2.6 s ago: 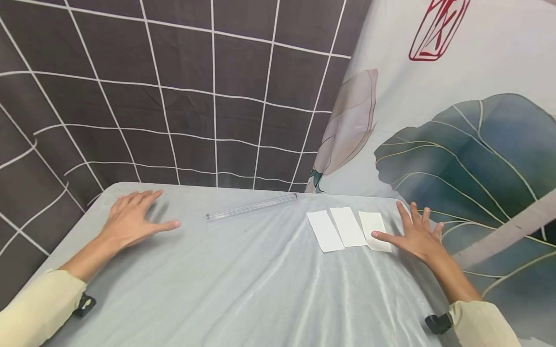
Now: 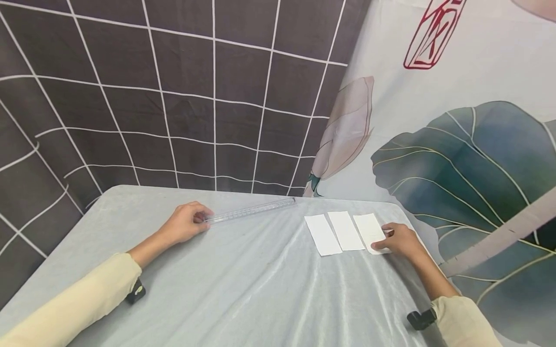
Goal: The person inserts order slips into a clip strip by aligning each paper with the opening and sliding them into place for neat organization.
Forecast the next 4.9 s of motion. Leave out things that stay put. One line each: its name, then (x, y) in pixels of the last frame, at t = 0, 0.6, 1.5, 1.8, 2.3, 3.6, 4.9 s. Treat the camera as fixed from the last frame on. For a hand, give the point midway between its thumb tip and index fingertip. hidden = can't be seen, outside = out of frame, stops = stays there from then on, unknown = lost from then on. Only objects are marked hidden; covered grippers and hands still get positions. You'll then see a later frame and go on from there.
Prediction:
white paper order slip: (371, 233) (370, 233) (371, 221) (368, 220) (359, 214) (329, 213) (310, 212)
right hand: (385, 238) (389, 234) (390, 224) (386, 221) (376, 218) (345, 214) (325, 213)

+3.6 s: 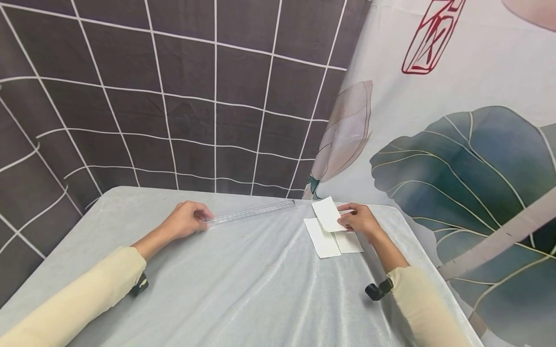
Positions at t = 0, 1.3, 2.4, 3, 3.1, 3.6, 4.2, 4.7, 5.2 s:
white paper order slip: (328, 215) (309, 214) (302, 215) (297, 217) (296, 217) (293, 217) (287, 217) (284, 219) (280, 220)
right hand: (344, 216) (324, 215) (314, 214) (309, 214) (308, 214) (303, 215) (298, 216) (293, 217) (290, 217)

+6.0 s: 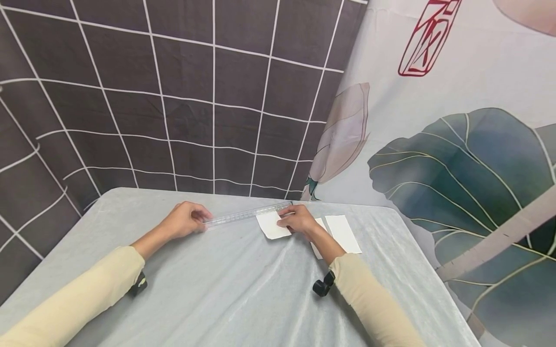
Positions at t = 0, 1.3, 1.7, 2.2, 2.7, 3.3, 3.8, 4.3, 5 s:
white paper order slip: (272, 224) (253, 229) (248, 231) (243, 232) (239, 234) (235, 234) (231, 234) stops
right hand: (281, 221) (262, 225) (257, 227) (253, 228) (249, 229) (245, 230) (241, 230) stops

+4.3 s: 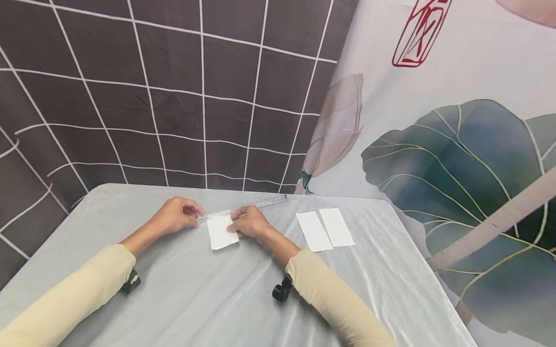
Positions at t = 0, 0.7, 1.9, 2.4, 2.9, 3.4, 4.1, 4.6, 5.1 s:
right hand: (232, 226) (231, 226) (233, 226) (250, 228) (276, 224) (297, 224) (315, 225) (324, 226) (331, 227)

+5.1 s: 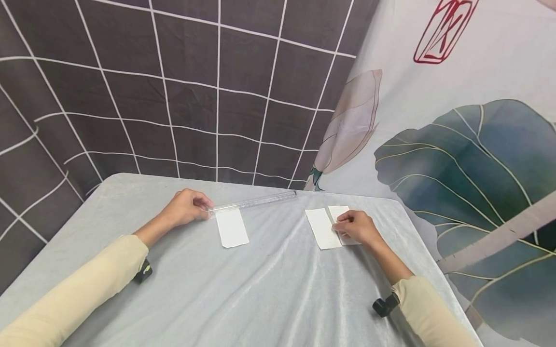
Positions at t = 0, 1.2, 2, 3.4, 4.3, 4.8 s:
white paper order slip: (345, 225) (345, 225) (345, 224) (343, 220) (339, 213) (329, 210)
right hand: (341, 226) (353, 227) (355, 225) (359, 220) (355, 212) (344, 209)

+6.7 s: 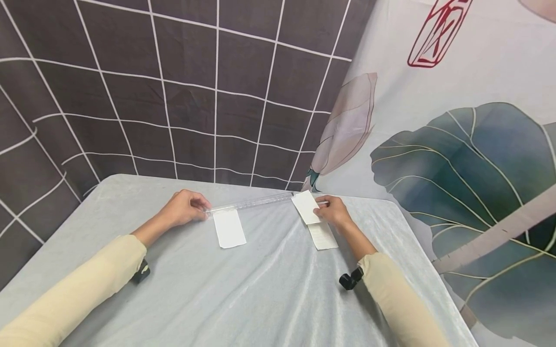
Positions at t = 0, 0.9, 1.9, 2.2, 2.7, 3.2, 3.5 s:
white paper order slip: (307, 208) (301, 209) (295, 210) (293, 211) (290, 211) (287, 211) (285, 213)
right hand: (319, 206) (314, 207) (307, 208) (305, 208) (301, 208) (298, 209) (297, 210)

